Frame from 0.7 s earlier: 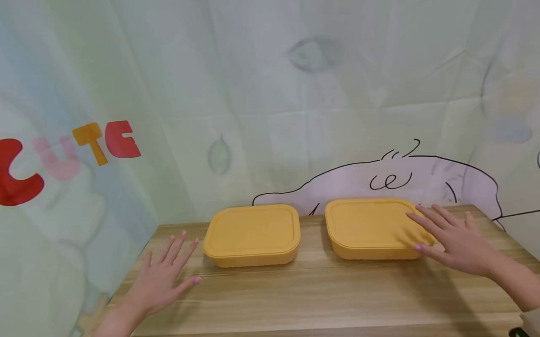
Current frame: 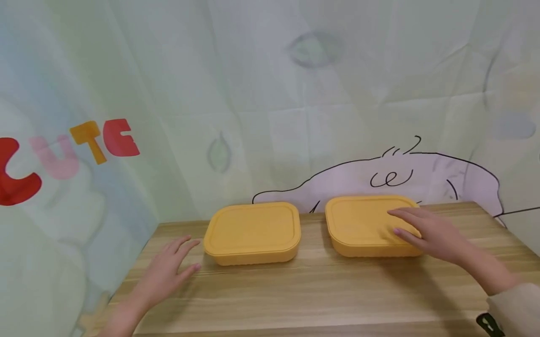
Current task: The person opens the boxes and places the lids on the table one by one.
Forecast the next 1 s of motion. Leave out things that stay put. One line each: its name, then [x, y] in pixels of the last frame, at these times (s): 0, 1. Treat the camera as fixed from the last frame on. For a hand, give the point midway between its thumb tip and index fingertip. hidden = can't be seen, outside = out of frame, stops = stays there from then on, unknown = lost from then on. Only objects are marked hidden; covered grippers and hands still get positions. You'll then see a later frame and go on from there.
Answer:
left hand: [192, 252] [192, 239]
right hand: [378, 222] [339, 211]

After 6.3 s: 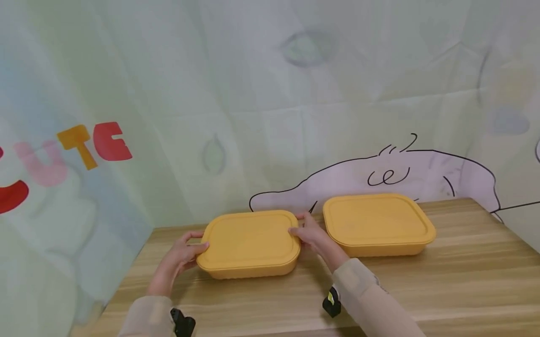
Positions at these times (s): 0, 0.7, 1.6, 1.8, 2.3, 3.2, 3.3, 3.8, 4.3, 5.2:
yellow plastic lid: [250, 239] [248, 244] [247, 252] [247, 254] [247, 257] [245, 266] [246, 267] [244, 273] [243, 278] [242, 288]
yellow plastic box: [250, 255] [248, 260] [247, 268] [247, 270] [247, 273] [246, 282] [246, 283] [244, 288] [243, 294] [243, 303]
left hand: [200, 238] [197, 243] [195, 251] [194, 252] [193, 257] [193, 258] [192, 259] [190, 265] [188, 270] [185, 279]
right hand: [281, 222] [279, 226] [280, 232] [280, 233] [279, 237] [278, 243] [279, 244] [279, 249] [280, 254] [279, 261]

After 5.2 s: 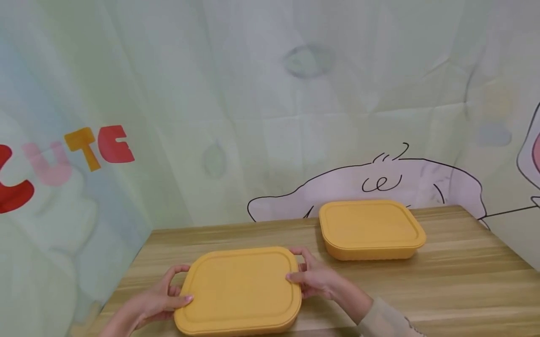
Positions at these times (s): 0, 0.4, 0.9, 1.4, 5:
yellow plastic lid: [240, 288] [239, 291] [238, 295] [238, 299] [235, 309]
yellow plastic box: [240, 303] [239, 306] [239, 308] [238, 311] [235, 316]
left hand: [185, 279] [183, 283] [182, 286] [179, 291] [168, 316]
right hand: [276, 262] [276, 264] [275, 268] [276, 273] [281, 298]

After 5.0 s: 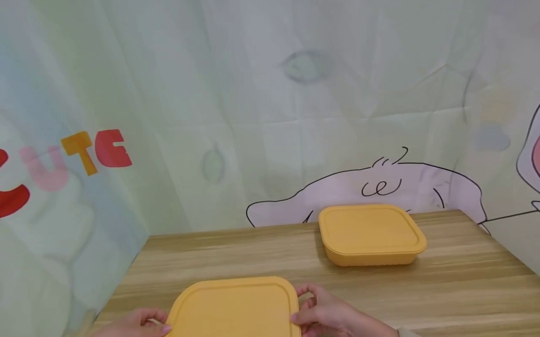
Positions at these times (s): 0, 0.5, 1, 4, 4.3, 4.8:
yellow plastic lid: [234, 316] [234, 317] [233, 317] [232, 306] [231, 305] [232, 302]
left hand: [165, 325] [160, 327] [160, 327] [162, 311] stops
right hand: [281, 305] [282, 305] [283, 304] [282, 289] [282, 287] [282, 283]

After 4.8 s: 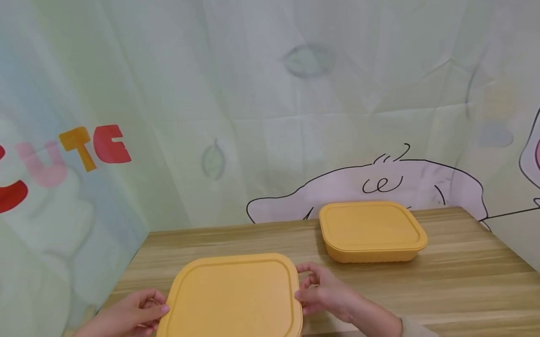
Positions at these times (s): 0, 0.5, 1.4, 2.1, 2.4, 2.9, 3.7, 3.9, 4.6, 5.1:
yellow plastic lid: [233, 299] [231, 296] [233, 290] [234, 286] [234, 284] [234, 282] [232, 278] [232, 277] [230, 275] [231, 272]
left hand: [163, 305] [163, 303] [166, 298] [168, 292] [169, 289] [169, 284] [169, 281] [167, 280] [167, 278] [169, 275]
right hand: [283, 280] [282, 277] [281, 269] [281, 266] [281, 263] [281, 260] [278, 256] [278, 255] stops

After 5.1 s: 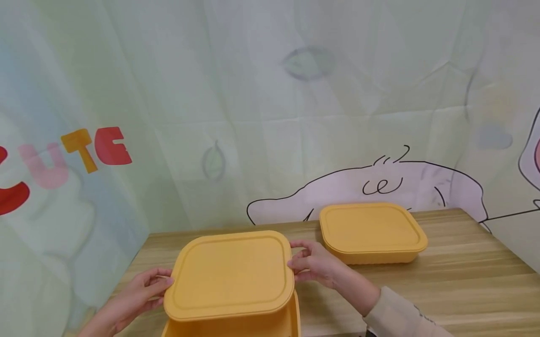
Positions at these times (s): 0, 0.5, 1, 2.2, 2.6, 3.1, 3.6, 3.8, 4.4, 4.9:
yellow plastic lid: [231, 273] [231, 271] [231, 267] [234, 255] [234, 252] [234, 248] [233, 245] [233, 245] [236, 243] [238, 245]
left hand: [169, 276] [170, 274] [170, 269] [172, 261] [172, 259] [171, 257] [174, 253] [173, 253] [179, 251] [184, 254]
right hand: [276, 253] [275, 251] [275, 248] [277, 240] [278, 239] [278, 237] [276, 235] [275, 234] [275, 232] [276, 236]

